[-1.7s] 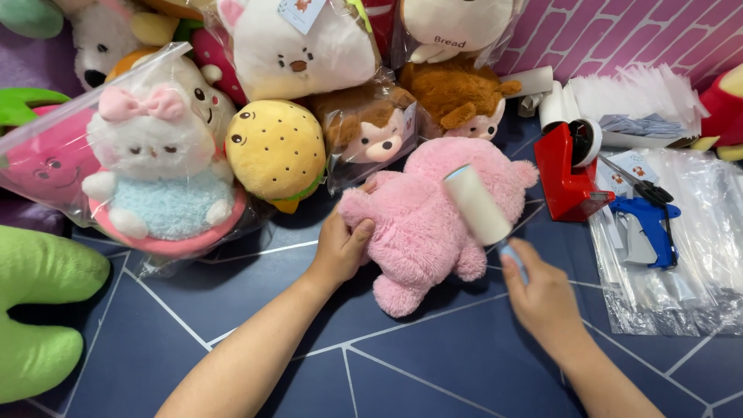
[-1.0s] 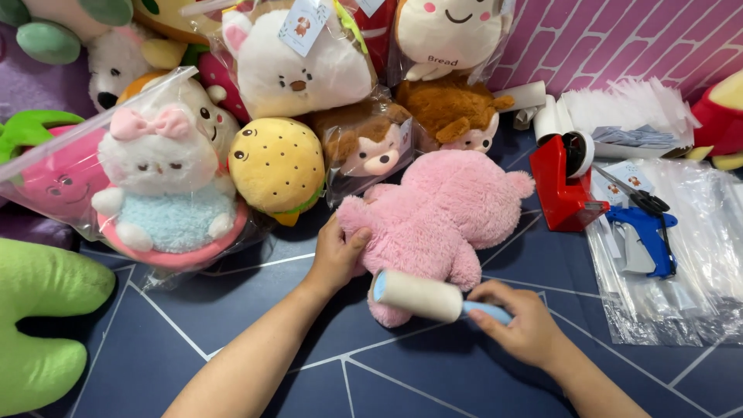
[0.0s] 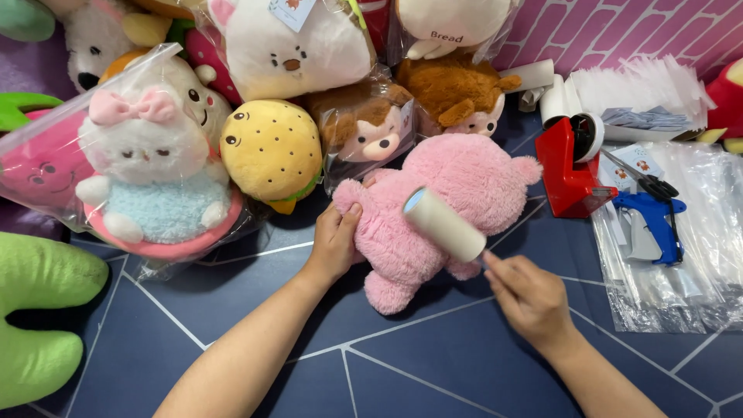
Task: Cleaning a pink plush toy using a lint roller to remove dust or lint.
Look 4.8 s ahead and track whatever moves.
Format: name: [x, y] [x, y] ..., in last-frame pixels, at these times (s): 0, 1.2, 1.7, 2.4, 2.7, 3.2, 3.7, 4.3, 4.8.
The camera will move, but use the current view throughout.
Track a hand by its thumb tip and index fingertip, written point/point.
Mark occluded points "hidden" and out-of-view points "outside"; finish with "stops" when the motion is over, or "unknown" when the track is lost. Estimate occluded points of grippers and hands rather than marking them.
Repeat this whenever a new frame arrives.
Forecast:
pink plush toy: [432, 215] [430, 217] [430, 218] [425, 216] [426, 219] [424, 230] [432, 221] [430, 220] [425, 223]
lint roller with blue handle: [452, 231] [417, 275] [429, 261] [485, 169] [434, 207] [502, 161] [493, 198] [454, 244] [474, 224]
left hand: [358, 206]/[373, 184] [358, 217]/[368, 201] [361, 221]/[369, 210] [358, 215]/[363, 210] [359, 218]/[364, 197] [357, 231]/[370, 207] [399, 255]/[398, 209] [384, 249]/[387, 214] [372, 246]/[383, 212]
right hand: [490, 276]/[486, 255] [471, 314]/[456, 292] [482, 307]/[467, 284] [522, 219]/[517, 196] [489, 262]/[471, 227] [533, 204]/[527, 182] [527, 245]/[525, 222] [490, 282]/[488, 271] [501, 267]/[502, 265]

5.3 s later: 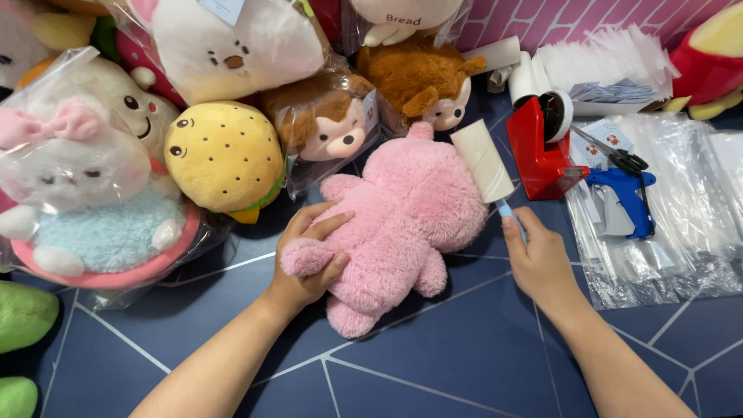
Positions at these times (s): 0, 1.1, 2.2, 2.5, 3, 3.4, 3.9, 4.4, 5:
pink plush toy: [397, 225] [394, 221] [390, 215] [389, 214] [390, 213] [393, 217] [403, 216] [415, 237] [416, 251]
lint roller with blue handle: [488, 172] [471, 190] [466, 197] [474, 185] [449, 204] [488, 177] [493, 176] [499, 168] [470, 179]
left hand: [347, 258]/[350, 215] [337, 242]/[345, 205] [326, 223]/[336, 196] [335, 228]/[338, 196] [346, 235]/[339, 192] [363, 266]/[339, 198] [381, 277]/[385, 252] [387, 314]/[403, 286] [388, 316]/[399, 285]
right hand: [510, 218]/[504, 228] [499, 238]/[503, 239] [485, 246]/[489, 242] [495, 233]/[499, 228] [479, 247]/[481, 234] [503, 224]/[503, 229] [520, 224]/[514, 211] [535, 215]/[540, 196] [508, 227]/[511, 205]

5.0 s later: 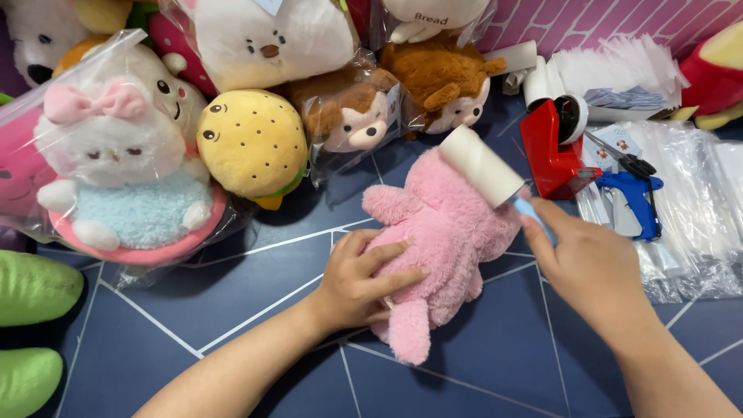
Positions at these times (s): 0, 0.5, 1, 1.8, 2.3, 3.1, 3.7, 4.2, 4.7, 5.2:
pink plush toy: [441, 242] [447, 231] [448, 232] [442, 223] [444, 221] [448, 222] [447, 219] stops
lint roller with blue handle: [491, 175] [498, 183] [488, 200] [470, 252] [480, 234] [447, 310] [431, 297] [410, 319] [427, 299] [436, 291]
left hand: [413, 303]/[424, 273] [404, 284]/[385, 212] [406, 286]/[393, 225] [390, 258]/[375, 218] [392, 262]/[375, 214] [399, 268]/[378, 219] [397, 260]/[384, 204] [388, 264]/[380, 202] [391, 261]/[380, 200] [398, 259]/[381, 201]
right hand: [527, 222]/[529, 202] [532, 229]/[536, 214] [528, 245]/[531, 229] [491, 301]/[497, 293] [506, 282]/[508, 281] [490, 341]/[492, 329] [474, 332]/[479, 327] [461, 348]/[466, 334] [472, 328]/[480, 325] [476, 325]/[486, 326]

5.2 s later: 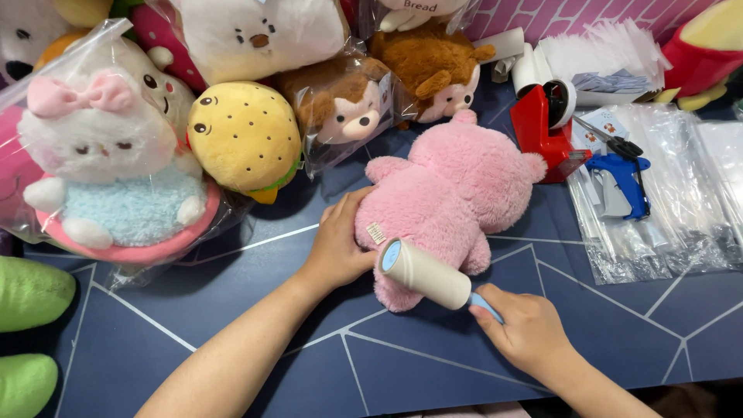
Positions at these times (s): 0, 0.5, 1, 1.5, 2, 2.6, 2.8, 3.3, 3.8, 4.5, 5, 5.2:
pink plush toy: [445, 202] [443, 204] [441, 207] [443, 191] [456, 189] [454, 190] [449, 192] [451, 197] [456, 199] [440, 197] stops
lint roller with blue handle: [434, 279] [458, 228] [525, 150] [533, 216] [520, 180] [526, 131] [517, 143] [530, 133] [536, 119] [451, 198] [479, 167] [438, 216]
left hand: [397, 247]/[377, 191] [387, 255]/[377, 185] [395, 263]/[380, 189] [408, 257]/[416, 231] [399, 251]/[432, 252] [399, 250]/[429, 249] [405, 258]/[427, 250] [404, 258]/[429, 254] [404, 256]/[429, 249] [405, 262]/[372, 186] [395, 254]/[366, 191] [394, 259]/[370, 227]
right hand: [476, 310]/[485, 311] [493, 273]/[502, 268] [549, 190]/[559, 194] [555, 264]/[560, 270] [549, 227]/[556, 225] [554, 179]/[564, 182] [541, 197]/[542, 190] [560, 188]/[576, 195] [567, 168]/[576, 174] [497, 252]/[491, 227] [516, 219]/[514, 194] [486, 270]/[479, 242]

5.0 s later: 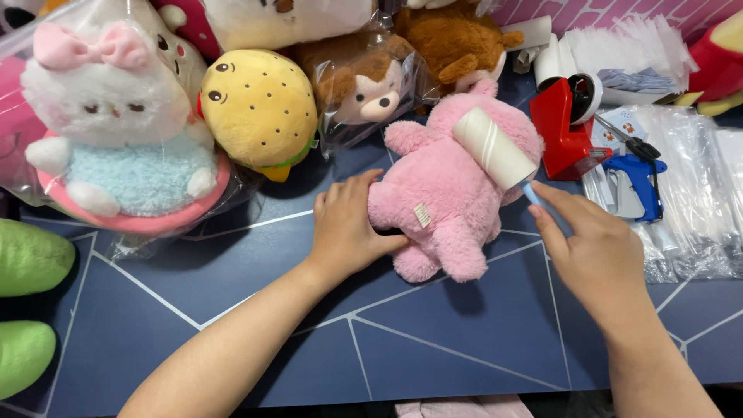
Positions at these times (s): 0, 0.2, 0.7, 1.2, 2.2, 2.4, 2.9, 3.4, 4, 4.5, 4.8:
pink plush toy: [453, 180] [457, 183] [459, 184] [459, 186] [454, 182] [436, 180] [452, 181] [455, 178] [450, 172] [451, 170] [444, 173]
lint roller with blue handle: [502, 157] [457, 205] [547, 143] [467, 247] [508, 265] [571, 178] [454, 224] [481, 202] [505, 179] [446, 256] [460, 209]
left hand: [407, 242]/[381, 175] [406, 247]/[384, 212] [408, 244]/[399, 203] [414, 249]/[401, 213] [401, 246]/[396, 208] [349, 215]/[345, 170] [385, 232]/[390, 190] [403, 246]/[402, 209] [395, 222]/[401, 215] [379, 201]/[383, 193] [369, 188]/[357, 163]
right hand: [536, 213]/[536, 187] [504, 263]/[498, 234] [571, 190]/[571, 171] [522, 300]/[516, 271] [577, 310]/[559, 274] [606, 232]/[603, 216] [491, 258]/[481, 245] [508, 238]/[498, 254] [531, 219]/[541, 247] [486, 272]/[483, 270] [496, 255]/[493, 231]

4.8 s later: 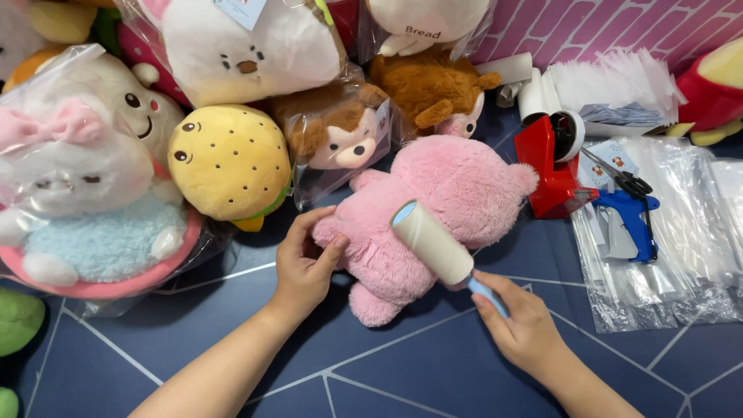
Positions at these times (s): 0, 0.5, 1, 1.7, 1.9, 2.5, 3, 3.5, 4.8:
pink plush toy: [420, 221] [419, 220] [419, 218] [424, 218] [423, 214] [425, 212] [426, 213] [422, 215] [437, 246]
lint roller with blue handle: [441, 252] [439, 256] [397, 290] [453, 252] [416, 272] [386, 331] [461, 232] [525, 190] [535, 204]
left hand: [343, 237]/[331, 211] [342, 230]/[340, 209] [333, 227]/[334, 209] [333, 231]/[349, 219] [333, 230]/[348, 218] [339, 236]/[347, 216] [368, 271]/[344, 236] [379, 276]/[344, 241] [385, 305]/[381, 317]
right hand: [479, 302]/[476, 276] [481, 305]/[479, 281] [452, 328]/[443, 302] [485, 300]/[489, 277] [464, 313]/[453, 291] [438, 346]/[425, 319] [492, 281]/[492, 261] [544, 247]/[551, 225] [569, 259]/[569, 230]

